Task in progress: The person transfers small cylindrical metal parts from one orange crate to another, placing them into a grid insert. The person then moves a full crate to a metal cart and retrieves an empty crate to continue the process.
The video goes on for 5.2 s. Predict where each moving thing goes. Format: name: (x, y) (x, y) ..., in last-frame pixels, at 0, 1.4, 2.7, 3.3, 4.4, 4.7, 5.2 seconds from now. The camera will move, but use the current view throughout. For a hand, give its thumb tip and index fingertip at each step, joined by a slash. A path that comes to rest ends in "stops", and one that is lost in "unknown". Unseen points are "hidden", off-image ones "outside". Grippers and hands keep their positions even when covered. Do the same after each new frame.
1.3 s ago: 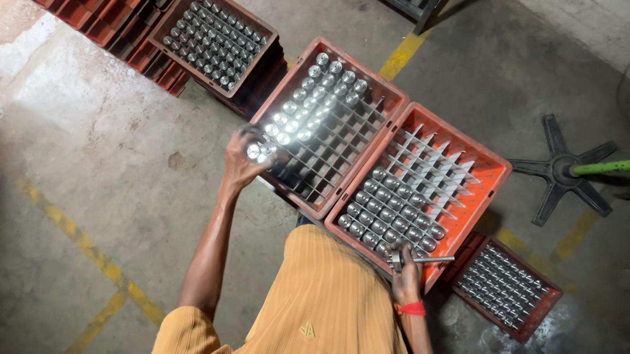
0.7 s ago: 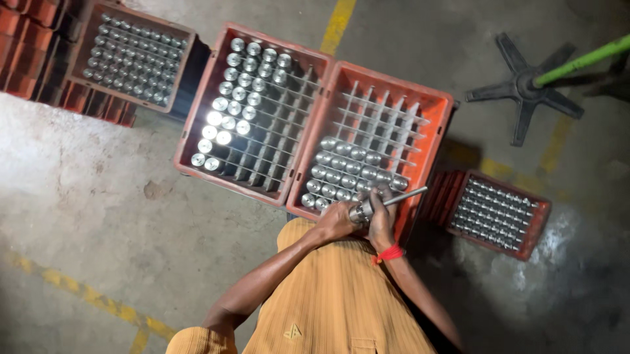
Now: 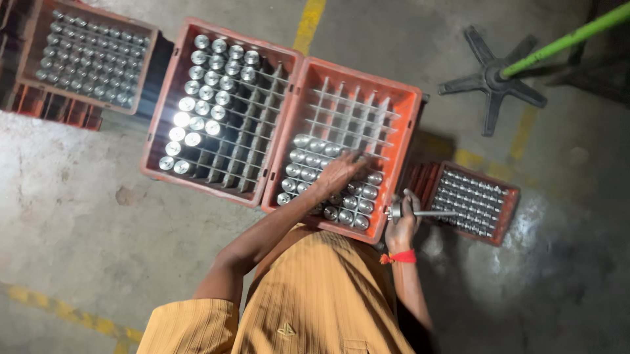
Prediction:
metal gauge with rod handle: (413, 212) (358, 196) (409, 225) (376, 214) (414, 208) (407, 209) (387, 213)
shiny metal cylinder: (181, 167) (270, 166) (383, 164) stops
shiny metal cylinder: (173, 148) (173, 148) (173, 148) (159, 148) (331, 184) (324, 163) (310, 126)
left hand: (348, 171)/(369, 153) (288, 172)/(286, 165) (300, 168)/(299, 159) (171, 153)/(153, 144) (336, 195)/(328, 174) (301, 142)/(313, 120) (176, 165)/(162, 155)
right hand: (407, 198)/(406, 192) (343, 185)/(344, 182) (405, 207)/(405, 200) (367, 201)/(366, 196) (404, 193)/(405, 188) (399, 194)/(401, 190) (377, 201)/(377, 197)

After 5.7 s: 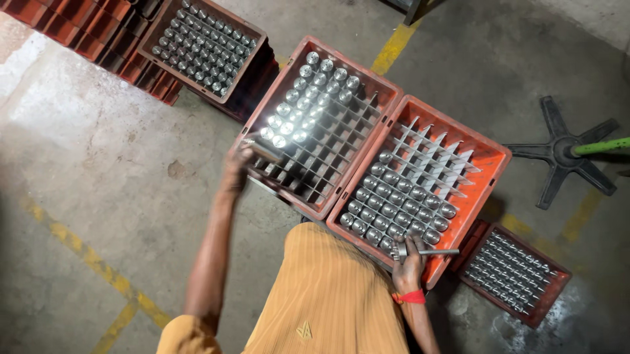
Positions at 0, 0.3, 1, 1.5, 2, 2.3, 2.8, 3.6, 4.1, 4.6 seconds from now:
metal gauge with rod handle: (417, 253) (419, 232) (465, 257) (438, 262) (429, 257) (415, 236) (419, 238) (454, 260) (431, 248) (420, 214)
shiny metal cylinder: (266, 150) (369, 215) (397, 184) (402, 163) stops
shiny metal cylinder: (280, 141) (280, 141) (280, 141) (280, 141) (275, 140) (347, 180) (391, 244) (417, 171) stops
shiny metal cylinder: (267, 133) (267, 133) (267, 133) (267, 133) (267, 133) (267, 133) (267, 133) (267, 133) (268, 129) (371, 211)
left hand: (252, 152)/(260, 144) (370, 222)/(374, 203) (394, 195)/(393, 170) (318, 149)/(322, 137) (285, 149)/(273, 131) (363, 193)/(357, 185) (392, 263)/(391, 245) (355, 160)/(356, 153) (276, 137)/(266, 121) (370, 219)/(374, 199)
right hand: (408, 239)/(409, 234) (408, 218)/(412, 213) (458, 237)/(461, 233) (432, 244)/(434, 240) (421, 240)/(423, 235) (404, 223)/(405, 218) (404, 225)/(404, 220) (451, 243)/(453, 238) (423, 235)/(424, 228) (407, 200)/(409, 195)

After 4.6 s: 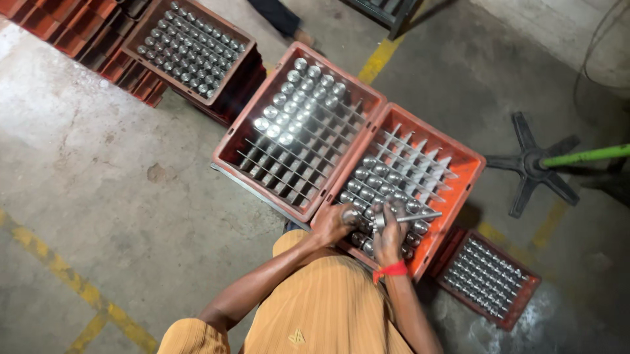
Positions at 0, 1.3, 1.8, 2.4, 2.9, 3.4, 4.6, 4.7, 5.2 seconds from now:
metal gauge with rod handle: (398, 219) (428, 261) (402, 251) (412, 242) (458, 256) (428, 261) (403, 222) (397, 227) (465, 245)
shiny metal cylinder: (350, 216) (411, 185) stops
shiny metal cylinder: (285, 139) (285, 139) (293, 146) (380, 246) (414, 197) (425, 193) stops
shiny metal cylinder: (273, 131) (273, 131) (273, 131) (273, 131) (273, 131) (273, 131) (367, 230) (366, 235) (425, 204)
left hand: (350, 225)/(354, 205) (296, 157)/(294, 134) (311, 156)/(308, 146) (377, 256)/(381, 240) (402, 208)/(415, 185) (341, 172)/(345, 167) (367, 244)/(368, 232) (367, 250)/(367, 238) (420, 216)/(427, 197)
right hand: (386, 206)/(387, 201) (445, 252)/(434, 248) (394, 235)/(391, 231) (397, 226)/(399, 222) (453, 240)/(455, 236) (448, 253)/(440, 249) (386, 207)/(390, 204) (382, 213)/(384, 208) (466, 231)/(468, 228)

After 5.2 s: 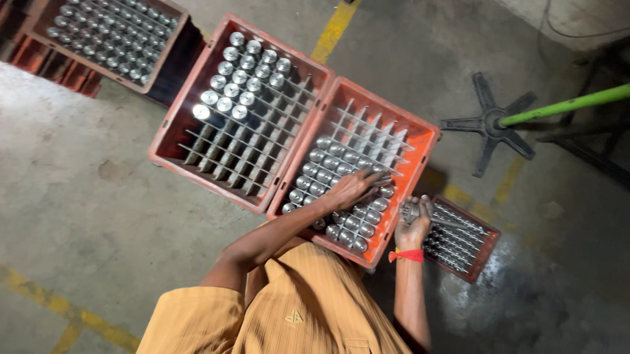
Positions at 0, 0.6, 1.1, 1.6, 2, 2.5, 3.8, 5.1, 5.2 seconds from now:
metal gauge with rod handle: (423, 214) (405, 225) (380, 224) (366, 194) (380, 197) (389, 211) (363, 206) (385, 226) (379, 222)
shiny metal cylinder: (201, 112) (201, 112) (199, 114) (333, 204) (328, 196) (331, 128) stops
shiny metal cylinder: (239, 112) (239, 112) (239, 112) (239, 112) (239, 112) (239, 112) (335, 216) (345, 135) (345, 135)
shiny metal cylinder: (224, 104) (224, 104) (224, 104) (224, 104) (224, 104) (224, 104) (224, 104) (215, 101) (232, 115)
left hand: (377, 192)/(383, 172) (225, 113)/(212, 96) (221, 122)/(203, 113) (328, 216)/(332, 195) (336, 210)/(329, 188) (311, 129)/(321, 116) (336, 234)/(337, 224) (230, 111)/(215, 97) (254, 129)/(251, 120)
right hand: (423, 201)/(425, 197) (400, 210)/(401, 206) (370, 210)/(372, 207) (352, 183)/(354, 177) (372, 186)/(371, 181) (384, 196)/(384, 193) (347, 194)/(349, 187) (380, 210)/(374, 208) (374, 209)/(370, 205)

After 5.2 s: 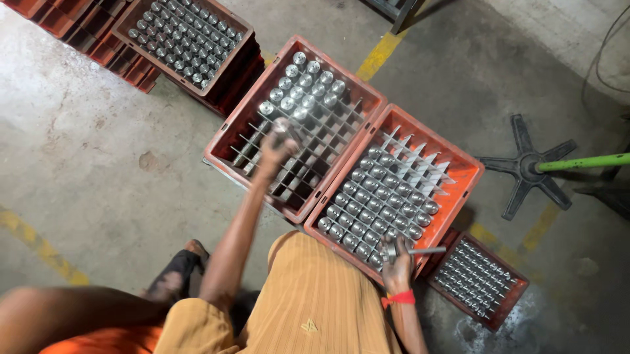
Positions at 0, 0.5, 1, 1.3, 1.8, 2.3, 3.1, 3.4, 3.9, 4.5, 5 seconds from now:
metal gauge with rod handle: (406, 252) (397, 230) (434, 240) (418, 244) (414, 242) (398, 233) (441, 250) (423, 248) (417, 258) (398, 242) (394, 236)
shiny metal cylinder: (282, 128) (365, 234) (390, 177) (400, 170) stops
shiny metal cylinder: (267, 108) (267, 108) (267, 108) (267, 108) (267, 107) (342, 191) (391, 203) (412, 182) stops
shiny metal cylinder: (300, 113) (300, 113) (300, 113) (300, 113) (300, 113) (300, 113) (300, 113) (300, 113) (300, 113) (321, 163) (363, 239)
left hand: (300, 143)/(297, 135) (362, 251)/(367, 231) (384, 187)/(386, 162) (368, 164)/(385, 155) (273, 110)/(265, 94) (343, 196)/(342, 185) (389, 211)/(388, 188) (394, 182)/(416, 173) (304, 119)/(298, 97) (339, 171)/(329, 166) (360, 253)/(365, 239)
right hand: (401, 237)/(398, 233) (385, 216)/(388, 210) (428, 223)/(430, 219) (415, 227)/(416, 224) (413, 227)/(405, 229) (389, 218)/(388, 215) (438, 233)/(440, 229) (419, 233)/(421, 229) (412, 245)/(414, 240) (389, 230)/(391, 224) (383, 220)/(384, 215)

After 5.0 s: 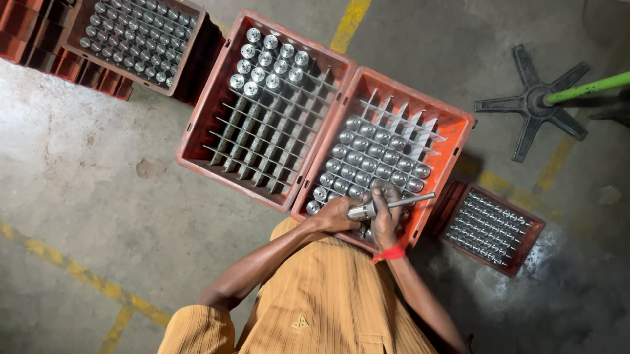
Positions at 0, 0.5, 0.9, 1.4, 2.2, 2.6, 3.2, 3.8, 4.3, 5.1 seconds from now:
metal gauge with rod handle: (390, 205) (403, 204) (455, 205) (432, 222) (393, 199) (384, 201) (436, 214) (434, 221) (420, 228) (386, 193)
shiny metal cylinder: (358, 212) (373, 212) (413, 152) (415, 147) stops
shiny metal cylinder: (251, 88) (251, 88) (251, 88) (251, 88) (331, 159) (360, 208) (426, 151) (433, 151) stops
shiny metal cylinder: (237, 82) (237, 82) (237, 82) (237, 82) (237, 82) (237, 82) (237, 82) (237, 82) (229, 88) (359, 203)
left hand: (358, 227)/(361, 212) (371, 230)/(370, 215) (402, 158)/(421, 141) (287, 100)/(281, 86) (343, 169)/(339, 160) (360, 223)/(362, 198) (418, 163)/(438, 149) (253, 89)/(234, 67) (242, 94)/(225, 81) (358, 216)/(363, 190)
right hand: (376, 190)/(376, 184) (388, 192)/(390, 185) (452, 187)/(454, 183) (424, 208)/(426, 201) (380, 187)/(383, 180) (371, 187)/(372, 182) (430, 197)/(432, 194) (427, 206)/(428, 200) (412, 212)/(411, 207) (370, 181)/(372, 176)

